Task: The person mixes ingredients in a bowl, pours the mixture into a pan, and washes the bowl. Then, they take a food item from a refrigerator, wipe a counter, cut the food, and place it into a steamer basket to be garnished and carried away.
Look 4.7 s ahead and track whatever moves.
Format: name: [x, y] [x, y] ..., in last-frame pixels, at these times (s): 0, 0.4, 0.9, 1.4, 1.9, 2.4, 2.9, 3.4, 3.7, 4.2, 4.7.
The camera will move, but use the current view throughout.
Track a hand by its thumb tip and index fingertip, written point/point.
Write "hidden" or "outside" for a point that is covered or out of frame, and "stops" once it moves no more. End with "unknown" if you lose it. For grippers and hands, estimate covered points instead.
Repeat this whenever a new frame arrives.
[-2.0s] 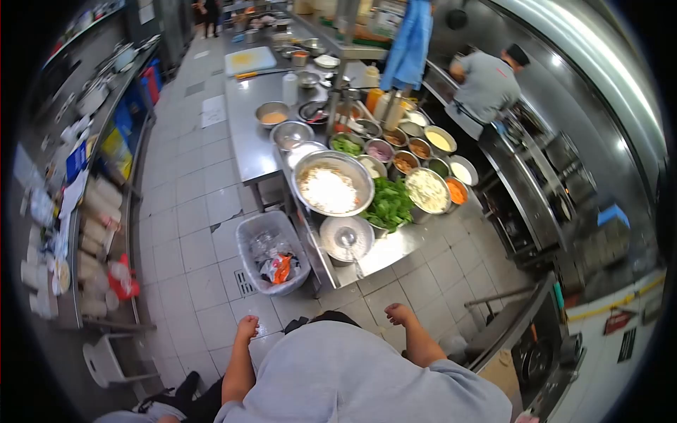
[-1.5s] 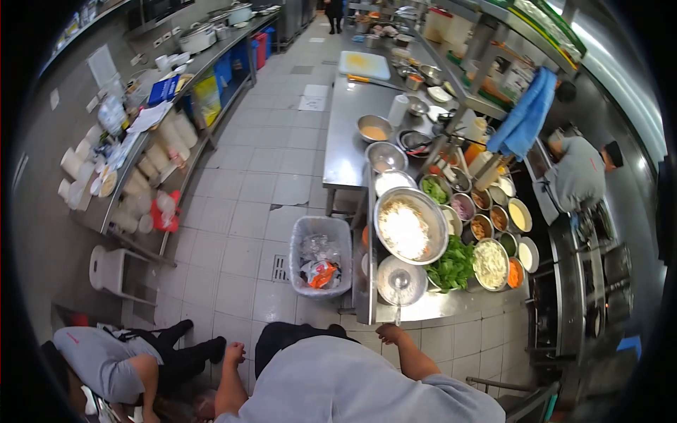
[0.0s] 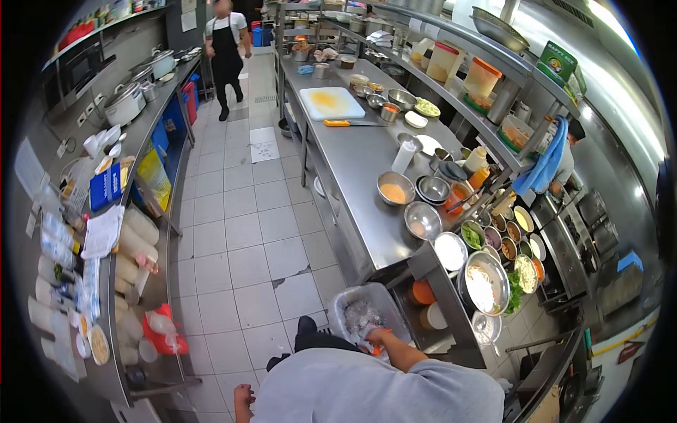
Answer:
left hand: [248, 383]/[248, 384] [228, 307]/[228, 309] [225, 266]/[225, 268] [237, 195]/[237, 198] [259, 212]/[257, 214] [283, 227]/[281, 230] [312, 257]/[310, 259] [364, 255]/[365, 259] [355, 273]/[357, 276] [343, 265]/[342, 269] [345, 261]/[344, 264]
right hand: [360, 339]/[364, 341] [318, 267]/[319, 267] [353, 290]/[354, 295] [313, 223]/[315, 224] [310, 301]/[308, 305] [329, 310]/[329, 313] [348, 336]/[348, 339] [351, 339]/[350, 341] [357, 334]/[356, 338] [361, 322]/[360, 325] [359, 330]/[358, 332]

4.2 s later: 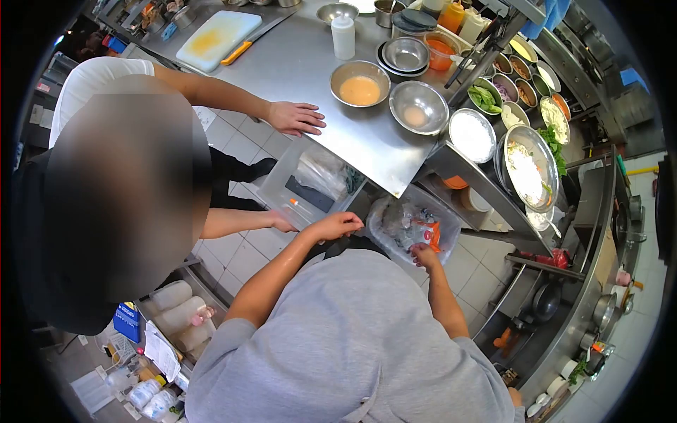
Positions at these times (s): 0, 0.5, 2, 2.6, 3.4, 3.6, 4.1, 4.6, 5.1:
left hand: [360, 226]/[362, 227] [361, 226]/[361, 229] [353, 223]/[357, 216] [345, 216]/[342, 200] [341, 199]/[346, 184] [340, 199]/[344, 183] [340, 198]/[343, 182] [344, 220]/[348, 214] [345, 231]/[350, 224]
right hand: [410, 248]/[410, 250] [412, 256]/[412, 257] [413, 260]/[413, 262] [411, 258]/[411, 258] [415, 263]/[414, 264] [413, 262]/[413, 264] [414, 258]/[414, 260] [414, 254]/[413, 257] [411, 264]/[410, 265]

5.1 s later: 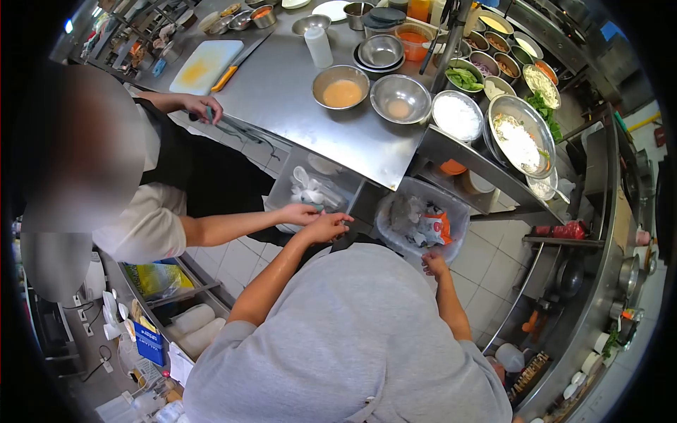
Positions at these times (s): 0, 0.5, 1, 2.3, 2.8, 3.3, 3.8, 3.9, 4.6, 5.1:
steel mixing bowl with flour and shredded vegetables: [520, 136] [520, 136] [520, 136] [522, 137] [521, 141] [556, 195] [533, 275] [526, 283] [528, 299] [536, 297]
left hand: [347, 230]/[351, 223] [331, 214]/[334, 209] [354, 98]/[351, 98] [502, 132]/[491, 132] [503, 142]/[502, 137] [541, 201]/[543, 189] [519, 272]/[524, 267] [512, 276]/[517, 272] [521, 295]/[523, 292] [525, 305]/[528, 300]
right hand: [422, 257]/[421, 258] [422, 249]/[423, 250] [416, 241]/[415, 243] [436, 301]/[435, 301] [464, 316]/[462, 316] [562, 304]/[575, 296] [524, 282]/[550, 274] [530, 289]/[545, 282] [518, 306]/[525, 293] [533, 303]/[550, 287]

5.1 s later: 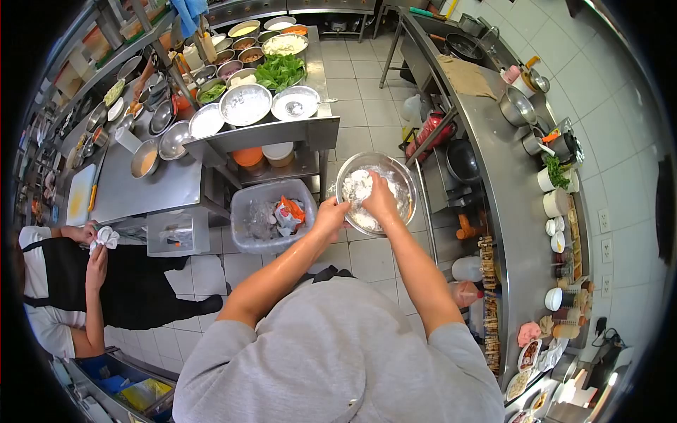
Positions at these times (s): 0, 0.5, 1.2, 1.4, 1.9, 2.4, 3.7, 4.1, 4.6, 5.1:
steel mixing bowl with flour and shredded vegetables: [376, 194] [372, 195] [354, 187] [361, 192] [361, 191] [355, 208] [362, 191] [350, 209] [339, 181] [358, 189]
left hand: [349, 205]/[353, 200] [345, 204]/[348, 199] [330, 202]/[335, 191] [335, 202]/[339, 196] [334, 202]/[338, 196] [322, 211]/[327, 203] [333, 198]/[338, 192] [315, 208]/[322, 200] [313, 196]/[316, 189] [329, 197]/[334, 189]
right hand: [368, 200]/[374, 172] [371, 193]/[384, 175] [344, 206]/[364, 178] [348, 194]/[361, 173] [368, 182]/[381, 175] [339, 223]/[330, 204] [367, 180]/[372, 175] [324, 217]/[323, 202] [331, 202]/[347, 175] [354, 209]/[344, 190]

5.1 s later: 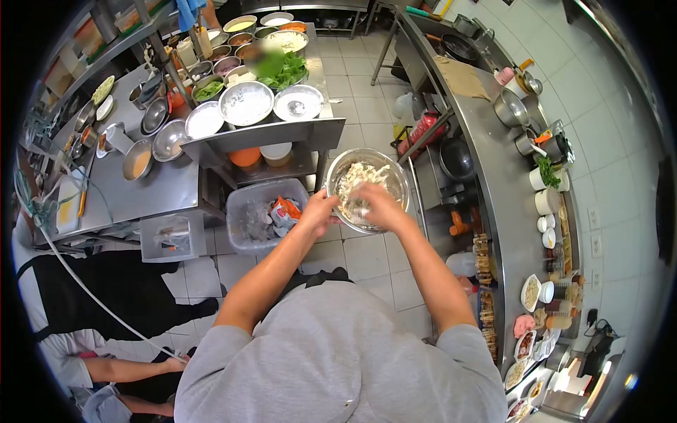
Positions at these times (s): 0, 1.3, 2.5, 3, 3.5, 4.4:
steel mixing bowl with flour and shredded vegetables: [367, 191] [350, 182] [367, 197] [341, 174] [342, 178] [381, 196]
left hand: [339, 200]/[343, 192] [330, 201]/[332, 185] [333, 204]/[337, 194] [320, 190]/[323, 180] [318, 193]/[320, 185] [347, 205]/[350, 195]
right hand: [364, 211]/[354, 193] [335, 195]/[344, 176] [334, 201]/[335, 185] [344, 190]/[350, 167] [340, 171]/[343, 147] [375, 219]/[361, 201]

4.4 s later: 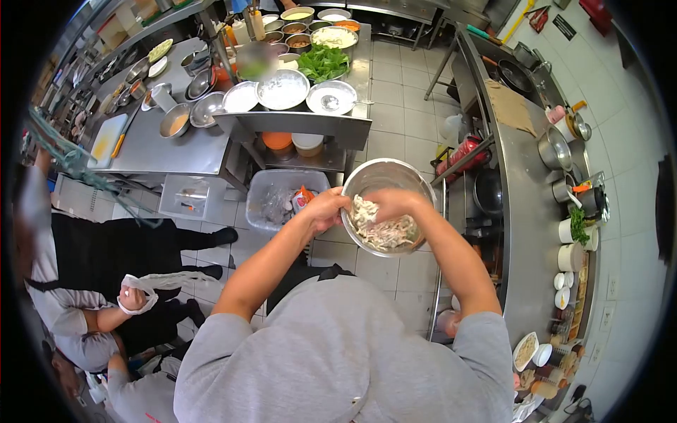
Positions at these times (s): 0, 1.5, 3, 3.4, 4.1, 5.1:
steel mixing bowl with flour and shredded vegetables: [387, 206] [442, 194] [456, 80] [445, 49] [424, 12] outside
left hand: [349, 206]/[356, 197] [412, 184]/[417, 180] [443, 81]/[441, 80] [434, 52]/[432, 51] [414, 14]/[414, 13] outside
right hand: [373, 227]/[365, 206] [423, 209]/[416, 197] [449, 71]/[447, 66] [450, 45]/[449, 46] [424, 20]/[425, 15] outside

